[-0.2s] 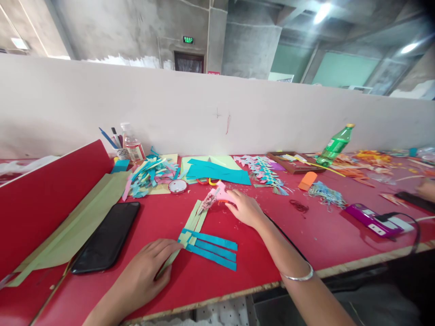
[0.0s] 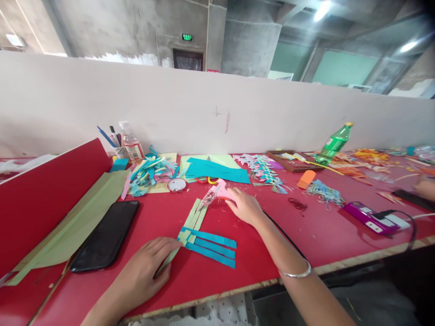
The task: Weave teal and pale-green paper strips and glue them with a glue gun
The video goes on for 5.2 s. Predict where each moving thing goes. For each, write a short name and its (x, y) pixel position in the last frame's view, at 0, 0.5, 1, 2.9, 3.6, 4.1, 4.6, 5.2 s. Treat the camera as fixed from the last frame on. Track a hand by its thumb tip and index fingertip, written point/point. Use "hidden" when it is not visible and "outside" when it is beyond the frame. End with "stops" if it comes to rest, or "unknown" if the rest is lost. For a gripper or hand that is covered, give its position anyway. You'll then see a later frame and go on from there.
pink glue gun: (218, 190) (219, 190) (221, 188) (244, 191) stops
left hand: (164, 262)/(182, 246) (164, 263)/(182, 247) (165, 262)/(182, 247) (167, 261)/(182, 248) (183, 235)/(188, 222) (181, 243)/(190, 236) stops
right hand: (229, 200)/(226, 189) (230, 198)/(227, 187) (231, 197)/(229, 185) (311, 217)/(263, 238) (201, 200)/(197, 195) (201, 202)/(196, 200) (202, 206)/(195, 207) (206, 210)/(196, 213)

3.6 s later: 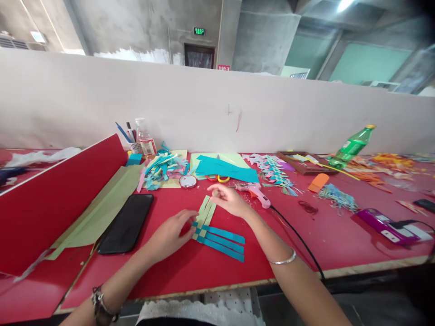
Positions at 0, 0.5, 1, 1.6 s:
left hand: (195, 229)/(200, 217) (193, 235)/(201, 230) stops
right hand: (213, 196)/(208, 192) (211, 198)/(207, 197) (213, 203)/(206, 203) (217, 207)/(207, 208)

